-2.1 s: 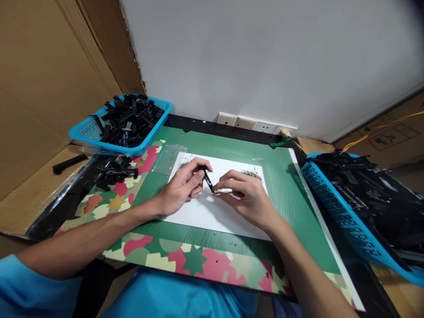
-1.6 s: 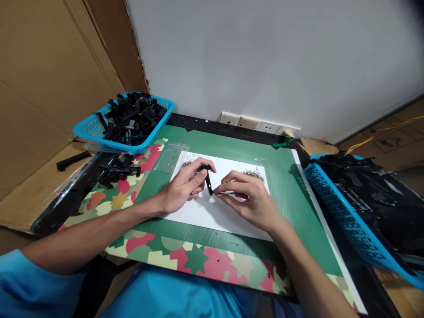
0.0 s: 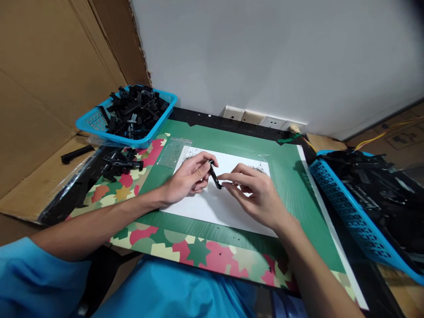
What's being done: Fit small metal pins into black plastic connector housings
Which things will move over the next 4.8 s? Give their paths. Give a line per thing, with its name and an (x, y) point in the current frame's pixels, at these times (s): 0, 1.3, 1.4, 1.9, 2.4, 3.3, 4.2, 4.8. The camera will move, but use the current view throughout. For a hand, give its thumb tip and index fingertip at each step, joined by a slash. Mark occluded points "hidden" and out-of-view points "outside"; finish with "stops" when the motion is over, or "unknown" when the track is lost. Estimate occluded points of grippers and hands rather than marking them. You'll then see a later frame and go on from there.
black plastic connector housing: (215, 177) (224, 191) (224, 191) (225, 195) (226, 196) (200, 141) (209, 150) (209, 155)
thin metal rod tool: hidden (242, 178) (241, 178) (242, 182) (244, 190) hidden hidden hidden
left hand: (213, 164)/(216, 166) (220, 197)/(223, 192) (220, 197)/(223, 193) (220, 202)/(222, 196) (220, 204)/(222, 200) (200, 154)/(199, 151) (209, 164)/(209, 161) (211, 170)/(201, 156)
right hand: (227, 184)/(216, 180) (246, 163)/(245, 173) (244, 165)/(244, 175) (245, 170)/(245, 182) (254, 175)/(247, 181) (217, 172)/(214, 173) (222, 160)/(224, 168) (220, 166)/(221, 172)

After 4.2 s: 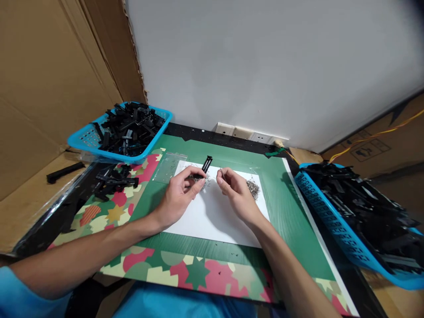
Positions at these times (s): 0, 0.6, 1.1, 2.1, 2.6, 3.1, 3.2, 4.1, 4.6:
black plastic connector housing: (205, 167) (206, 172) (208, 179) (210, 181) (211, 179) (206, 176) (205, 176) (211, 178) (213, 181)
left hand: (207, 180)/(205, 177) (209, 186)/(198, 173) (212, 191)/(204, 178) (212, 191)/(209, 180) (213, 192)/(209, 180) (212, 191)/(205, 180) (213, 192)/(205, 180) (212, 192)/(211, 182) (213, 194)/(212, 185)
right hand: (219, 176)/(220, 184) (218, 183)/(218, 188) (216, 186)/(215, 190) (217, 188)/(213, 190) (218, 187)/(215, 189) (213, 187)/(212, 185) (213, 186)/(211, 186) (215, 190)/(213, 193) (216, 192)/(215, 197)

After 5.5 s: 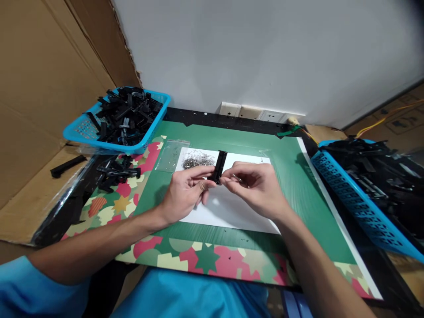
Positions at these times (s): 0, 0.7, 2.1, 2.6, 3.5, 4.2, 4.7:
black plastic connector housing: (219, 167) (225, 170) (219, 184) (218, 185) (234, 182) outside hidden
left hand: (217, 180)/(217, 171) (216, 176)/(223, 163) (214, 189)/(218, 187) (214, 190)/(218, 189) (217, 189)/(220, 178) (212, 186)/(222, 179) (145, 99)/(150, 101)
right hand: (221, 183)/(222, 185) (238, 160)/(238, 161) (224, 169)/(225, 175) (223, 172)/(224, 180) (244, 186)/(239, 183) outside unknown

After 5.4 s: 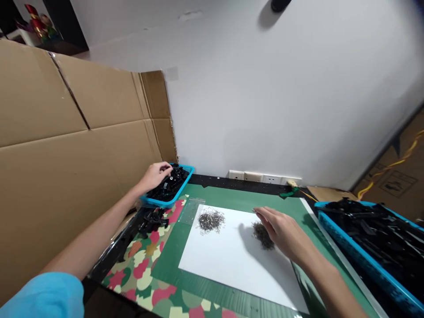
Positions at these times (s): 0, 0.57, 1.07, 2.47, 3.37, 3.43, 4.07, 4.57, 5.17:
black plastic connector housing: hidden (208, 207) (215, 224) (208, 214) (220, 233) (221, 233) (224, 237) (224, 241) (226, 241)
left hand: (175, 168)/(174, 170) (215, 210)/(213, 202) (221, 232)/(219, 207) (221, 229)/(220, 235) (222, 242)/(223, 237) (222, 241)/(223, 234) (223, 236)/(224, 246) (226, 249)/(227, 247) (225, 248)/(227, 249)
right hand: (261, 214)/(254, 216) (251, 217)/(247, 220) (254, 233)/(252, 238) (223, 232)/(223, 234) (234, 231)/(235, 233) (235, 230)/(235, 232) (238, 229)/(238, 234) (235, 236)/(238, 243) (235, 236)/(239, 244)

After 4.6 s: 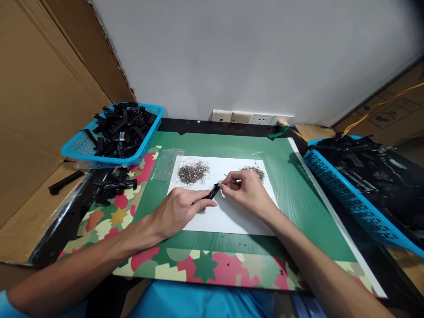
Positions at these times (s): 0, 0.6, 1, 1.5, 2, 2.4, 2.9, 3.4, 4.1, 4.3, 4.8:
black plastic connector housing: (211, 193) (214, 194) (214, 193) (215, 194) (216, 194) (214, 194) (188, 158) (192, 157) stops
thin metal rod tool: hidden hidden hidden (232, 166) (234, 169) (234, 168) hidden hidden (214, 172) stops
left hand: (214, 203)/(215, 198) (214, 203)/(215, 200) (215, 204)/(216, 197) (215, 206)/(217, 200) (214, 207)/(217, 200) (213, 204)/(217, 197) (190, 175)/(195, 168) (191, 170)/(197, 168) (196, 172)/(188, 165) stops
right hand: (223, 185)/(226, 191) (224, 186)/(228, 194) (233, 176)/(222, 178) (221, 175)/(223, 178) (221, 177)/(227, 183) (223, 174)/(227, 178) (217, 167)/(217, 171) (211, 176)/(212, 177) (210, 177)/(211, 178) (212, 177)/(214, 178) (215, 174)/(214, 172)

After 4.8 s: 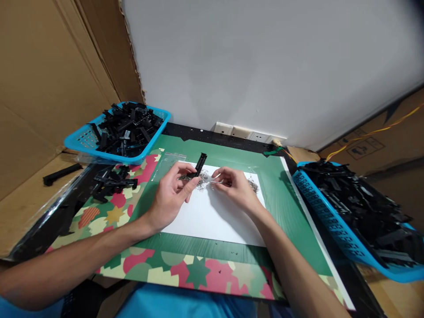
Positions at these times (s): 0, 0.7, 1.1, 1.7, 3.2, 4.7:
black plastic connector housing: (199, 165) (198, 163) (199, 164) (204, 170) (207, 176) (211, 182)
thin metal rod tool: (216, 180) hidden hidden (222, 175) hidden (220, 204)
left hand: (199, 177)/(194, 172) (197, 176)/(198, 175) (197, 175)/(198, 175) (203, 182)/(205, 182) (206, 190)/(202, 169) (209, 197)/(208, 181)
right hand: (214, 182)/(213, 179) (208, 186)/(208, 187) (212, 185)/(211, 187) (215, 179)/(217, 182) (215, 187)/(216, 192) (209, 197)/(212, 207)

